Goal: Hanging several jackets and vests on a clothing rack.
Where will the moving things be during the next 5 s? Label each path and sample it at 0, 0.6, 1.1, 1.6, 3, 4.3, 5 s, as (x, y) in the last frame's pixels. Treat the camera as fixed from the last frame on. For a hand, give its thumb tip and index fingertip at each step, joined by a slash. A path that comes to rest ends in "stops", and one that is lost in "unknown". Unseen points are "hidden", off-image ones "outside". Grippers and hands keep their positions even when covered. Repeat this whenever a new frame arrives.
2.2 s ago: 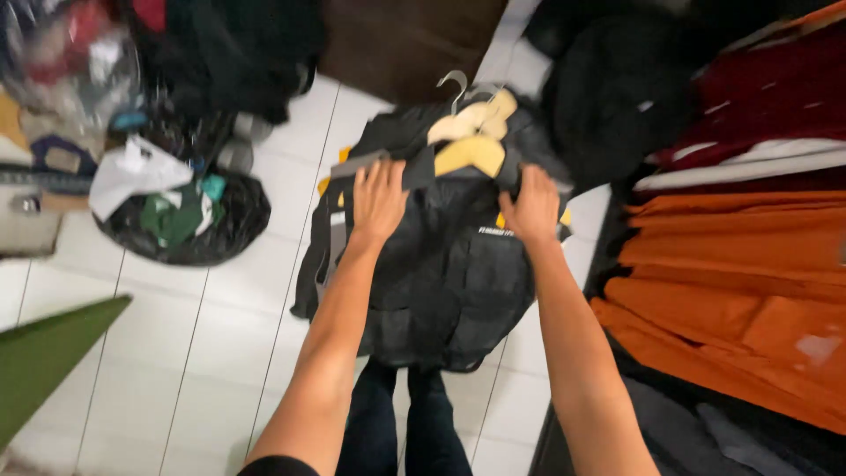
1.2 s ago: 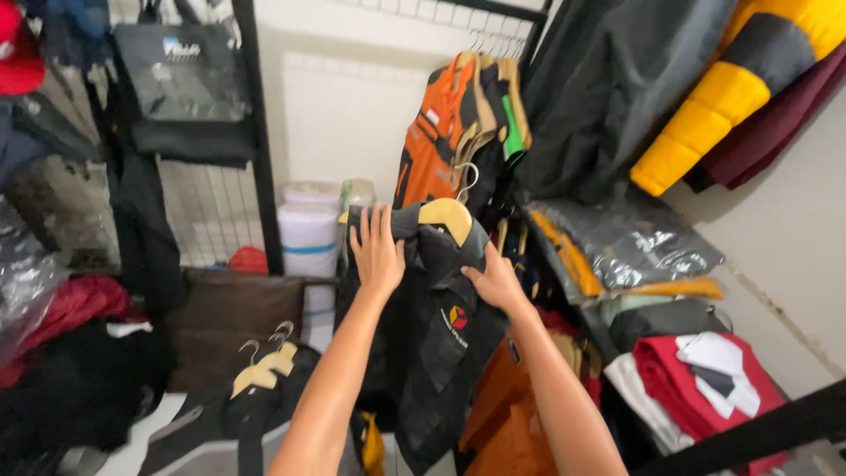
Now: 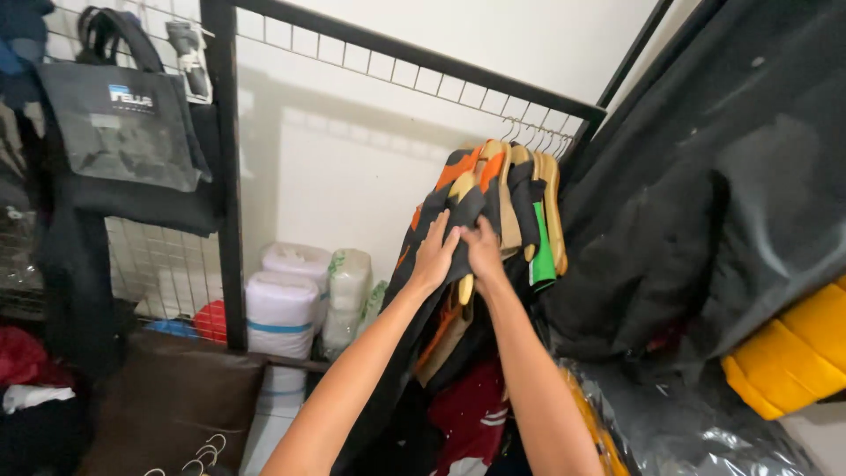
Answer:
black vest with red-yellow logo on hanger: (423, 264) (450, 214) (500, 184) stops
left hand: (458, 230)/(445, 210) (461, 231)/(447, 210) (462, 249)/(449, 229) (447, 350)/(425, 313) outside outside outside
right hand: (461, 229)/(463, 215) (485, 197)/(494, 185) (481, 225)/(493, 206) (467, 340)/(487, 305) outside outside outside

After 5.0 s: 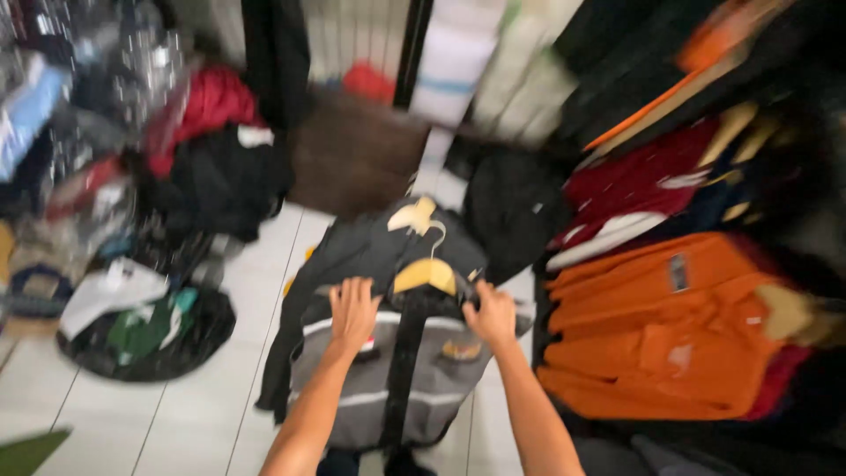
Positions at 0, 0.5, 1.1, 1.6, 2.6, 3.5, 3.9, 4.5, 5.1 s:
grey and black vest with flag patch on hanger: (403, 364) (501, 383) (649, 288) (637, 132) (638, 13) outside stops
left hand: (380, 299)/(370, 280) (550, 285)/(557, 258) (767, 110)/(812, 52) outside outside (794, 21)/outside (722, 170)/(709, 111) (458, 334)/(430, 289) (308, 317)/(283, 279)
right hand: (467, 303)/(476, 286) (699, 376)/(726, 348) outside outside outside (805, 22)/outside (763, 169)/(824, 106) (564, 290)/(592, 231) (413, 328)/(430, 282)

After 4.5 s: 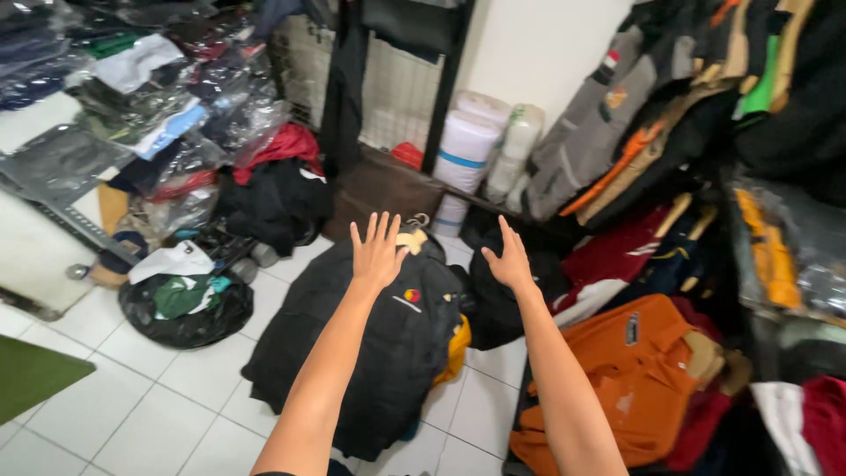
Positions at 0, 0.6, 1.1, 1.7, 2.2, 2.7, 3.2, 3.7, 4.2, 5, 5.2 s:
black vest with red-yellow logo on hanger: (364, 344) (364, 344) (364, 344) (386, 327) (369, 350) (419, 349) (499, 302) (544, 239) (572, 160) (592, 82) (596, 76)
left hand: (407, 249)/(397, 216) (326, 247)/(319, 221) (351, 263)/(349, 244) (381, 251)/(379, 234) (369, 266)/(367, 252) (407, 257)/(407, 240) (525, 208)/(526, 182) (577, 131)/(579, 102) (599, 86)/(582, 53) (565, 77)/(550, 51) (567, 82)/(552, 57)
right hand: (483, 251)/(503, 215) (390, 281)/(410, 253) (398, 286)/(415, 268) (424, 272)/(436, 259) (421, 292)/(430, 284) (467, 312)/(485, 301) (607, 281)/(634, 261) (649, 198)/(674, 174) (654, 63)/(680, 41) outside outside

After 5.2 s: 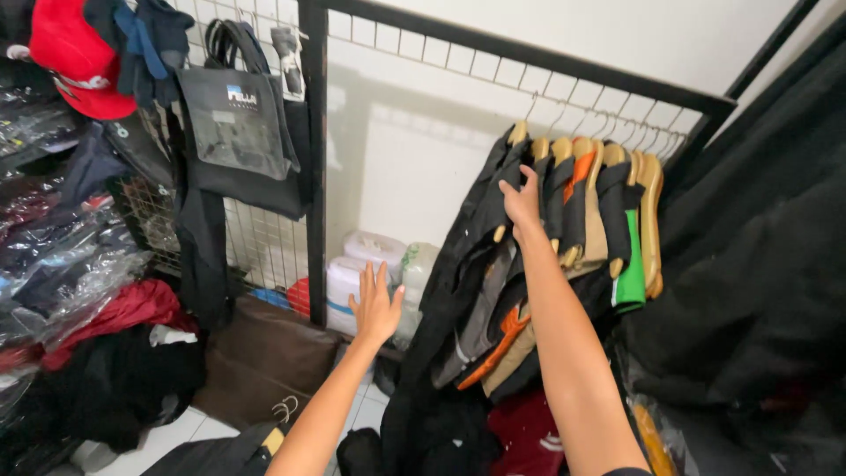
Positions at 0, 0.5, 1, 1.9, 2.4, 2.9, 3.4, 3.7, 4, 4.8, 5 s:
black vest with red-yellow logo on hanger: (469, 245) (459, 285) stops
charcoal zip vest on hanger: (218, 460) (218, 460) (218, 460) (218, 460) (218, 460) (218, 460) outside outside outside outside outside
left hand: (402, 290)/(382, 263) (430, 318)/(412, 279) (414, 445)/(396, 391) outside outside (208, 445)/(210, 420) (237, 462)/(240, 437) outside/(202, 452) outside/(160, 450) outside (120, 440)/(119, 459)
right hand: (501, 183)/(520, 166) (487, 271)/(511, 241) (463, 449)/(495, 395) outside outside (272, 474)/(288, 451) outside outside outside outside outside

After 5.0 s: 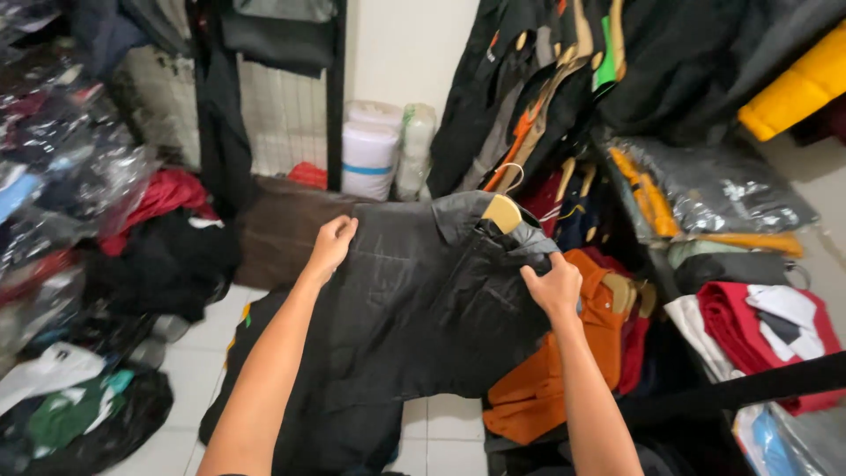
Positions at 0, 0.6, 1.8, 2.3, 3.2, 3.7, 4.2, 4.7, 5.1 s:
charcoal zip vest on hanger: (430, 304) (457, 178) (481, 70) (484, 72) (516, 3) stops
left hand: (356, 221)/(351, 237) (486, 153)/(467, 122) (472, 78)/(454, 60) (450, 112)/(432, 91) (385, 265)/(364, 236) (350, 314)/(332, 284) (313, 306)/(303, 282) (333, 306)/(328, 285) (352, 289)/(346, 269)
right hand: (524, 266)/(547, 258) (517, 134)/(551, 115) (497, 12)/(512, 2) (506, 56)/(513, 54) (447, 246)/(468, 216) (406, 320)/(426, 287) (353, 325)/(375, 299) (369, 328)/(383, 308) (403, 307)/(409, 292)

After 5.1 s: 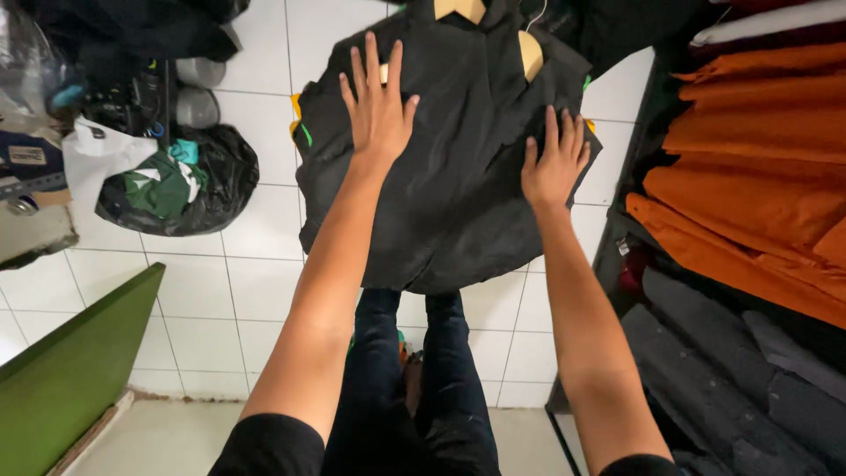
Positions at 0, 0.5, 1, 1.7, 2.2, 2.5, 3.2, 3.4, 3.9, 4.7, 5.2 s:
plain black vest on hanger: (449, 172) (450, 180) (418, 279) (805, 206) outside hidden hidden hidden hidden outside outside
left hand: (414, 96)/(394, 43) (404, 126)/(382, 98) (348, 340)/(318, 311) unknown
right hand: (531, 141)/(553, 107) (535, 152)/(572, 139) (544, 387)/(567, 358) unknown

